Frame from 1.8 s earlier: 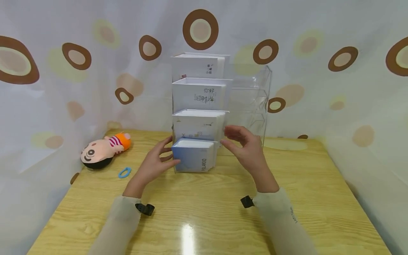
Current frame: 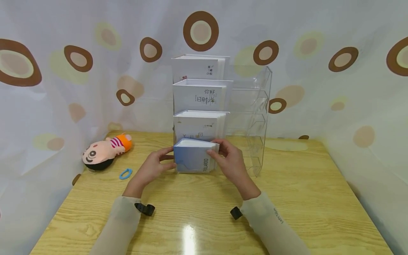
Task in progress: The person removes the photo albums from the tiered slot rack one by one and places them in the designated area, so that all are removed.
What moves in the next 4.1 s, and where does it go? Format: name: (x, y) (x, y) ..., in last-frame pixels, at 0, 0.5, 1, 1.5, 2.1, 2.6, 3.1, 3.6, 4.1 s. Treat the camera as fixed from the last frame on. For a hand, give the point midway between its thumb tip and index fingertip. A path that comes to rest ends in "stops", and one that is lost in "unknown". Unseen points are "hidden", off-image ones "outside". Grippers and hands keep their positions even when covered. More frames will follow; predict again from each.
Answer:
blue Polaroid photo album: (195, 158) (196, 156) (197, 155) (200, 152) (201, 151) (203, 150) (200, 162) (197, 177) (195, 189)
right hand: (213, 147) (216, 145) (217, 144) (220, 142) (222, 140) (224, 139) (220, 150) (218, 162) (214, 169)

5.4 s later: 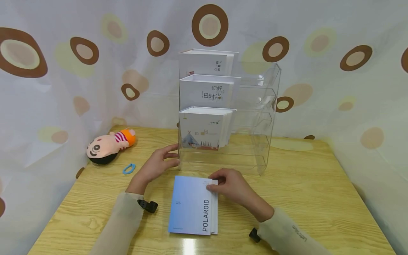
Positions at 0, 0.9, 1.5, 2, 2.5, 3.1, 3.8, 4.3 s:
right hand: (213, 182) (209, 186) (209, 187) (209, 187) (210, 187) (217, 169) (229, 139) (236, 122)

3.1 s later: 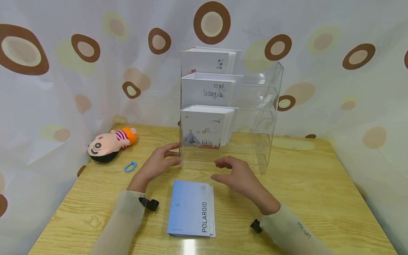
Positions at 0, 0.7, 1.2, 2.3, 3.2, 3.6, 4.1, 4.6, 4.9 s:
right hand: (218, 168) (231, 138) (238, 121) (228, 112) (225, 111) (225, 111) (227, 108) (228, 105) (230, 102)

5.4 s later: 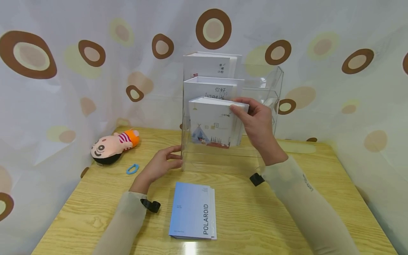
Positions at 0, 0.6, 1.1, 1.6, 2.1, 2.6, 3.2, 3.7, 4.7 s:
white photo album with teepee illustration: (216, 124) (222, 132) (228, 140) (238, 150) (247, 163) (249, 180) (245, 194) (243, 196) (240, 204)
right hand: (235, 105) (243, 112) (249, 120) (259, 129) (267, 140) (266, 154) (259, 162) (257, 166) (251, 174)

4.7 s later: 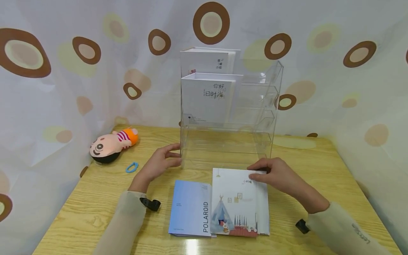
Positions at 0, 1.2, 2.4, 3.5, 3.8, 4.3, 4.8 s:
right hand: (251, 171) (247, 180) (248, 179) (246, 174) (242, 166) (239, 150) (240, 126)

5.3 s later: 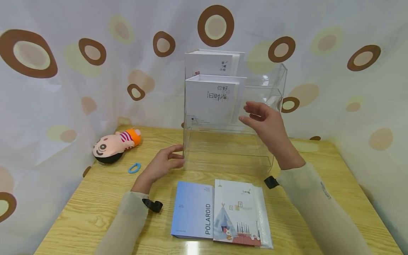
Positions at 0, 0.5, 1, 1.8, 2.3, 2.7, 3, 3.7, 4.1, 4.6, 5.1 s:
right hand: (246, 111) (245, 99) (242, 91) (238, 87) (235, 83) stops

